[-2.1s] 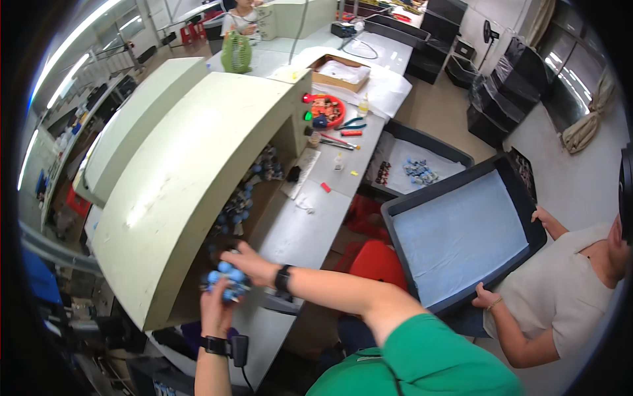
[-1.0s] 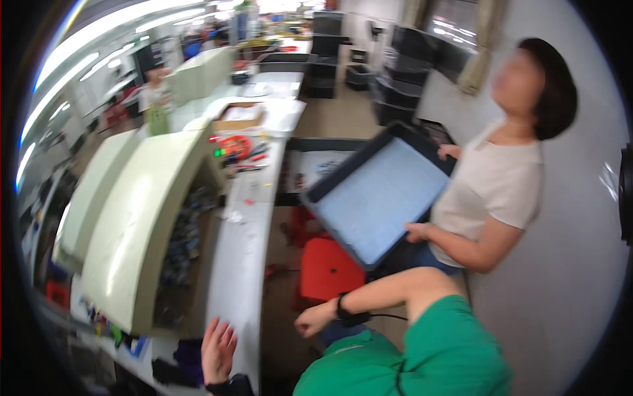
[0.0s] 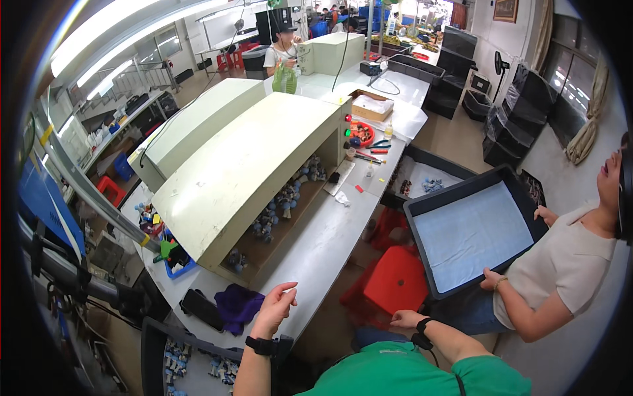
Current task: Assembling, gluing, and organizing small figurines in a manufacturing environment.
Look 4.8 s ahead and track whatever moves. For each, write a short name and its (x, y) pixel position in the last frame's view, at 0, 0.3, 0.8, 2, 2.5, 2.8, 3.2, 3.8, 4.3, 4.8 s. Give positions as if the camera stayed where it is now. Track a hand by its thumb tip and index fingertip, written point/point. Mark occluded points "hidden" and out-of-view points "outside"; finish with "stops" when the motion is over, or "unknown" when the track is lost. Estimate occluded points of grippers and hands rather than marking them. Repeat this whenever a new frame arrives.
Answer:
left hand: (294, 291)/(296, 285) (297, 295)/(299, 289) (304, 300)/(302, 294) (302, 314)/(299, 305) (304, 322)/(305, 309) (305, 319)/(304, 305) (277, 350)/(268, 339) outside outside outside
right hand: (390, 324)/(393, 321) (397, 318)/(401, 315) (397, 313)/(400, 310) (378, 315)/(380, 312) (382, 250)/(394, 235) (417, 217)/(436, 212) (396, 242)/(395, 243) outside/(197, 393) outside/(184, 395) outside

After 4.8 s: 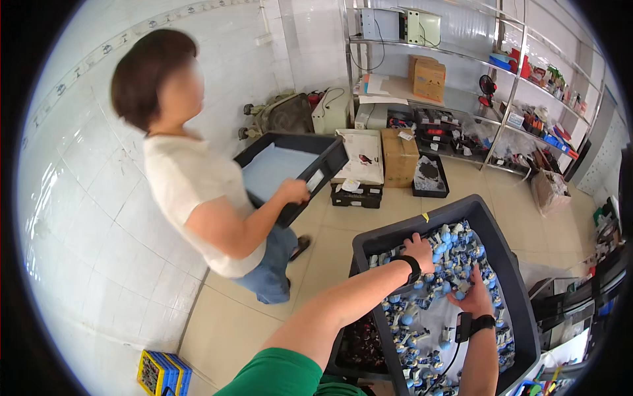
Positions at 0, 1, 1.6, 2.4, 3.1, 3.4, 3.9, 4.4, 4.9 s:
bunch of blue figurines: (450, 267) (440, 269) (434, 266) (436, 265) (472, 312) (484, 350) outside hidden hidden
left hand: (430, 271)/(422, 248) (446, 264)/(430, 241) (447, 261)/(436, 242) (442, 269)/(443, 244) (472, 323)/(490, 301) (482, 374)/(511, 353) outside outside (486, 330)/(486, 318)
right hand: (480, 266)/(463, 272) (467, 258)/(448, 261) (460, 248)/(443, 251) (456, 250)/(444, 252) (501, 317)/(491, 312) (511, 382)/(505, 370) unknown

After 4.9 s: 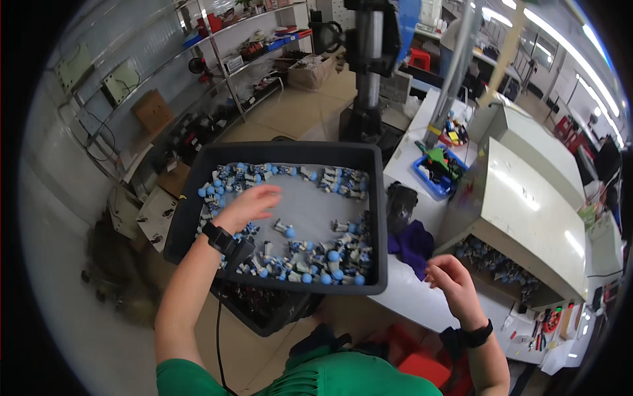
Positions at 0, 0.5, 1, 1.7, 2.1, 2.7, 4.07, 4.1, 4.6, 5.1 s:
bunch of blue figurines: (344, 182) (347, 184) (353, 183) (335, 213) (338, 223) (338, 223) (338, 222) (337, 219) (342, 198) (423, 291)
bunch of blue figurines: hidden hidden hidden (302, 264) (306, 261) (303, 260) (307, 262) (306, 261) (296, 252) (293, 244)
left hand: (278, 198)/(278, 192) (302, 197)/(304, 184) (340, 205)/(346, 175) (312, 240)/(323, 213) (298, 273)/(315, 245) (291, 282)/(310, 254) (289, 275)/(310, 259) (289, 275)/(309, 259) (294, 260)/(306, 246) (292, 246)/(313, 223)
right hand: (434, 269)/(430, 266) (356, 189)/(367, 177) (352, 193)/(363, 176) (333, 228)/(342, 205) (337, 246)/(337, 213) (344, 246)/(334, 218) (347, 241)/(338, 209) (346, 240)/(338, 207) (332, 212)/(352, 180) (426, 309)/(422, 271)

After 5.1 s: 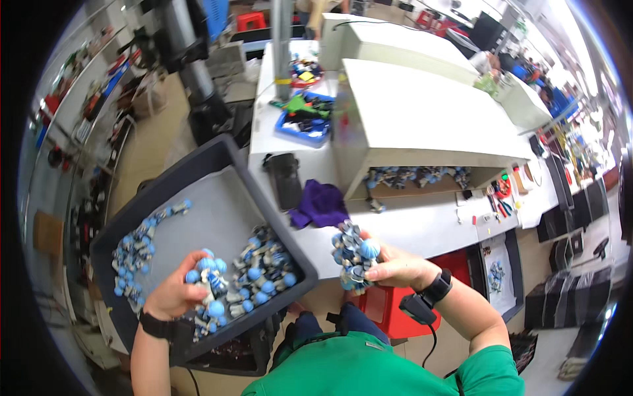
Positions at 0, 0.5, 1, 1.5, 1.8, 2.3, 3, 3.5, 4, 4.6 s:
bunch of blue figurines: (354, 256) (423, 199) hidden hidden hidden hidden hidden hidden hidden hidden
bunch of blue figurines: (209, 285) (364, 279) (372, 181) hidden hidden hidden hidden hidden hidden hidden
bunch of blue figurines: (136, 249) (136, 249) (136, 249) (136, 249) (136, 249) (136, 249) (136, 248) (136, 255) (136, 264) (138, 265)
left hand: (204, 294)/(209, 255) (378, 279)/(372, 251) (374, 176)/(377, 173) (389, 279)/(380, 246) (200, 329)/(183, 308) (157, 338)/(144, 328) (147, 278)/(127, 276) (149, 288)/(139, 292) (147, 277)/(134, 285) (141, 274)/(141, 285)
right hand: (369, 275)/(342, 232) (428, 193)/(423, 187) (398, 205)/(396, 197) (371, 215)/(369, 203) (389, 182)/(388, 179) (215, 220)/(218, 218) (157, 221)/(168, 206) (146, 241)/(153, 221) (134, 255)/(140, 229) (127, 252)/(143, 238)

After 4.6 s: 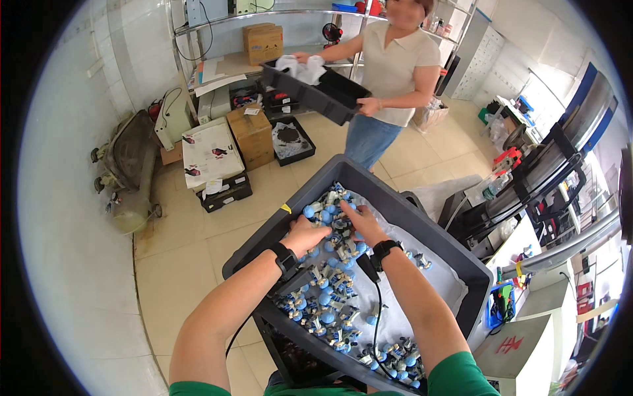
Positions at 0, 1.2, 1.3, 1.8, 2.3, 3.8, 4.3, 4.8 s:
bunch of blue figurines: (331, 218) (328, 217) (329, 216) (330, 216) (336, 221) outside outside hidden
left hand: (330, 230)/(304, 219) (336, 226)/(308, 207) (333, 228)/(303, 207) (335, 235)/(319, 208) (334, 242)/(326, 208) outside outside/(500, 386) outside
right hand: (344, 204)/(354, 210) (341, 198)/(341, 203) (336, 194)/(340, 199) (332, 196)/(329, 198) (342, 203)/(339, 200) outside (505, 387)/(510, 386) outside

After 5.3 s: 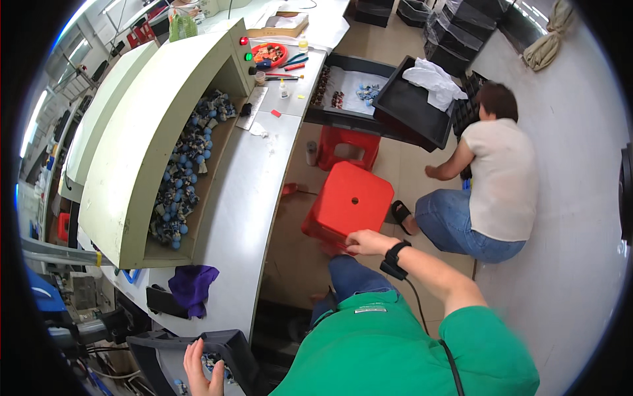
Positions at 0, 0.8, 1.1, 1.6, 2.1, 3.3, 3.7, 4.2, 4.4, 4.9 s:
left hand: (220, 365)/(202, 344) (236, 354)/(197, 350) (235, 352)/(201, 350) (230, 360)/(200, 352) (227, 361)/(199, 352) (235, 353)/(203, 349) (234, 353)/(203, 347) (231, 357)/(200, 350) (240, 352)/(206, 347) outside
right hand: (350, 248)/(349, 244) (372, 235)/(374, 235) (377, 238)/(379, 238) (374, 235)/(376, 234) (378, 239)/(380, 239) (372, 241)/(374, 243) (373, 241)/(374, 241) (360, 236)/(360, 236) (328, 237)/(324, 236) (235, 351)/(223, 347)

